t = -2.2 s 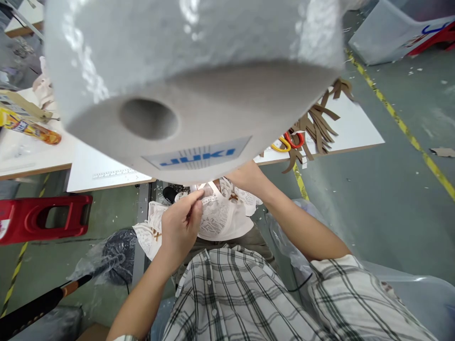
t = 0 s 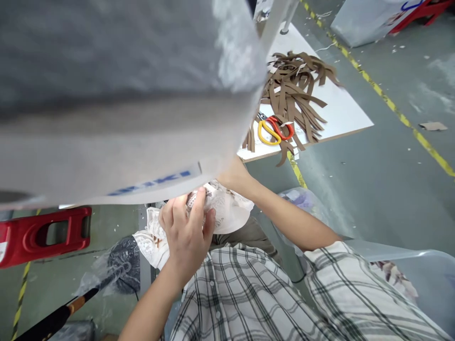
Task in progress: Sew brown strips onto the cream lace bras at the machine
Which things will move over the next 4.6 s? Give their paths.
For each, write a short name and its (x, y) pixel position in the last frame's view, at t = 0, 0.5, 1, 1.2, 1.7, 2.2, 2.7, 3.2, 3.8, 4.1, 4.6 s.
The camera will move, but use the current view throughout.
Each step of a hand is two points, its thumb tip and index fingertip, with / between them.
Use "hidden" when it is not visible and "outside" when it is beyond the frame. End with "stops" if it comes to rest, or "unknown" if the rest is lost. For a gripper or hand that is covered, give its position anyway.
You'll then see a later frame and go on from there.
cream lace bra with brown bow: (225, 210) (216, 214) (214, 215) (214, 214) (222, 219) (260, 256) (253, 284) (248, 288) (243, 274) (238, 269) (238, 258)
brown fabric strip: hidden hidden hidden hidden hidden (226, 211) (219, 229) (216, 234) (212, 232) (204, 229) (201, 248)
left hand: (210, 210)/(203, 190) (190, 200)/(185, 191) (185, 199)/(183, 195) (183, 199)/(181, 196) (186, 204)/(188, 205) (218, 219)/(231, 224) (218, 231)/(219, 251) (214, 233)/(211, 260) (218, 239)/(211, 259) (208, 233)/(209, 252) (183, 262)/(182, 282)
right hand: (198, 159)/(197, 158) (209, 195)/(215, 185) (208, 195)/(214, 185) (208, 195)/(214, 184) (212, 197)/(216, 185) (242, 244)/(229, 237) (242, 261)/(227, 251) (239, 261)/(228, 251) (228, 253)/(233, 252) (224, 253)/(231, 250) (240, 240)/(242, 252)

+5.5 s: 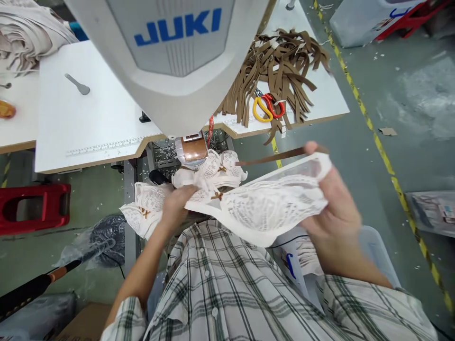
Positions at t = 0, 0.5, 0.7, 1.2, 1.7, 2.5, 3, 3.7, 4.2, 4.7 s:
cream lace bra with brown bow: (144, 210) (144, 210) (144, 210) (134, 215) (273, 211) (259, 185) (255, 185) (261, 191) (257, 190) (264, 182)
brown fabric strip: hidden hidden hidden hidden hidden (258, 89) (236, 151) (235, 158) (238, 168) (238, 164)
left hand: (195, 196)/(200, 188) (184, 181)/(183, 170) (186, 187)/(183, 173) (133, 226)/(136, 235) (211, 183)/(215, 185) (218, 178)/(216, 180) (208, 170)/(211, 172) (224, 177)/(222, 191) (214, 181)/(210, 192) (238, 175)/(243, 182)
right hand: (315, 181)/(300, 148) (251, 150)/(253, 149) (218, 159)/(222, 148) (185, 191)/(184, 183) (244, 220)/(242, 219) (251, 84)/(254, 90) (233, 152)/(226, 153) (228, 173)/(221, 175) (268, 150)/(278, 144) unknown

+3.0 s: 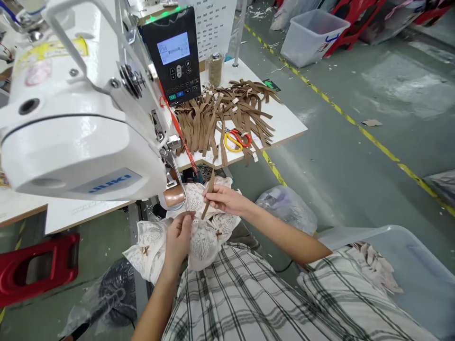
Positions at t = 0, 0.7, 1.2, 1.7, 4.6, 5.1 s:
cream lace bra with brown bow: (208, 237) (209, 245) (210, 241) (196, 246) (149, 215) (157, 212)
brown fabric strip: (209, 193) (210, 200) (215, 208) (208, 209) hidden hidden
left hand: (190, 214)/(195, 213) (202, 220)/(206, 231) (196, 224)/(196, 232) (208, 220)/(216, 223) (169, 201)/(175, 197) (170, 203)/(174, 197)
right hand: (206, 196)/(203, 195) (204, 216)/(200, 217) (234, 189)/(243, 181) unknown

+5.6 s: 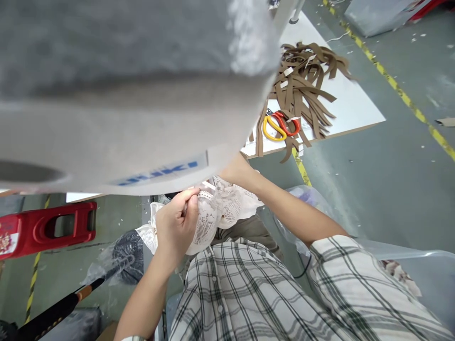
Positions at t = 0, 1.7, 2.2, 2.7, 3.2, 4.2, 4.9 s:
cream lace bra with brown bow: (206, 220) (218, 204) (223, 202) (226, 202) (220, 204) (215, 208) (198, 224)
left hand: (192, 198)/(198, 190) (210, 204)/(209, 186) (211, 203)/(208, 185) (212, 206)/(210, 186) (195, 197)/(185, 182) (188, 193)/(186, 195) (174, 219)/(172, 234)

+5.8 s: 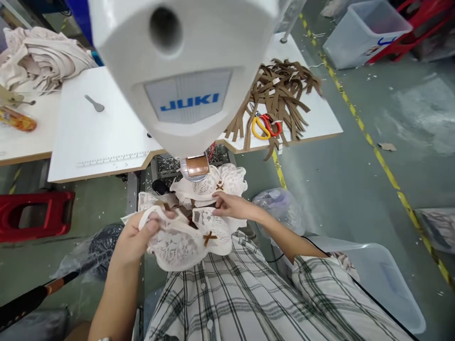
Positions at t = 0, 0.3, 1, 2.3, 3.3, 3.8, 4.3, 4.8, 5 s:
cream lace bra with brown bow: (192, 239) (185, 217) hidden (206, 223) (214, 231) (211, 225) (210, 223) (207, 200) (202, 200)
brown fabric strip: hidden hidden hidden hidden (221, 192) (220, 180) (214, 189) (209, 163) (201, 164)
right hand: (212, 213)/(210, 202) (221, 204)/(217, 209) (244, 93)/(246, 97) unknown

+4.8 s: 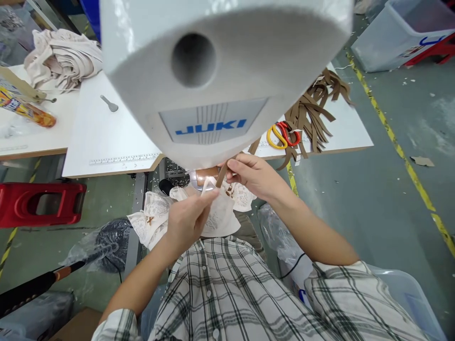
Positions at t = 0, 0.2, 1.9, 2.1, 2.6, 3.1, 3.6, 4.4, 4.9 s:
cream lace bra with brown bow: (217, 214) (211, 213) (214, 207) (216, 206) (217, 204) (217, 200) (219, 198) (225, 194) (228, 194)
left hand: (208, 202)/(214, 191) (202, 189)/(208, 182) (207, 178)/(211, 175) (205, 180)/(210, 175) (201, 182)/(207, 177) (193, 183)/(200, 178) (191, 181)/(194, 173) (219, 196)/(215, 173) (219, 192)/(214, 170)
right hand: (227, 163)/(222, 172) (218, 155)/(223, 160) unknown

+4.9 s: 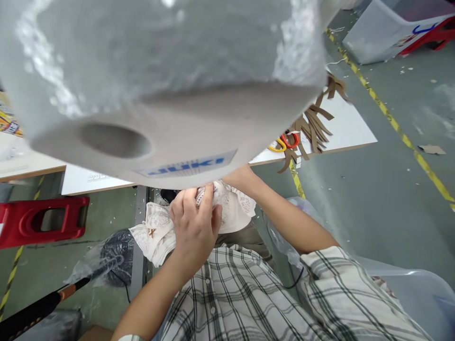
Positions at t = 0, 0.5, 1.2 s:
left hand: (217, 207)/(210, 184) (216, 207)/(213, 185) (192, 195)/(190, 188)

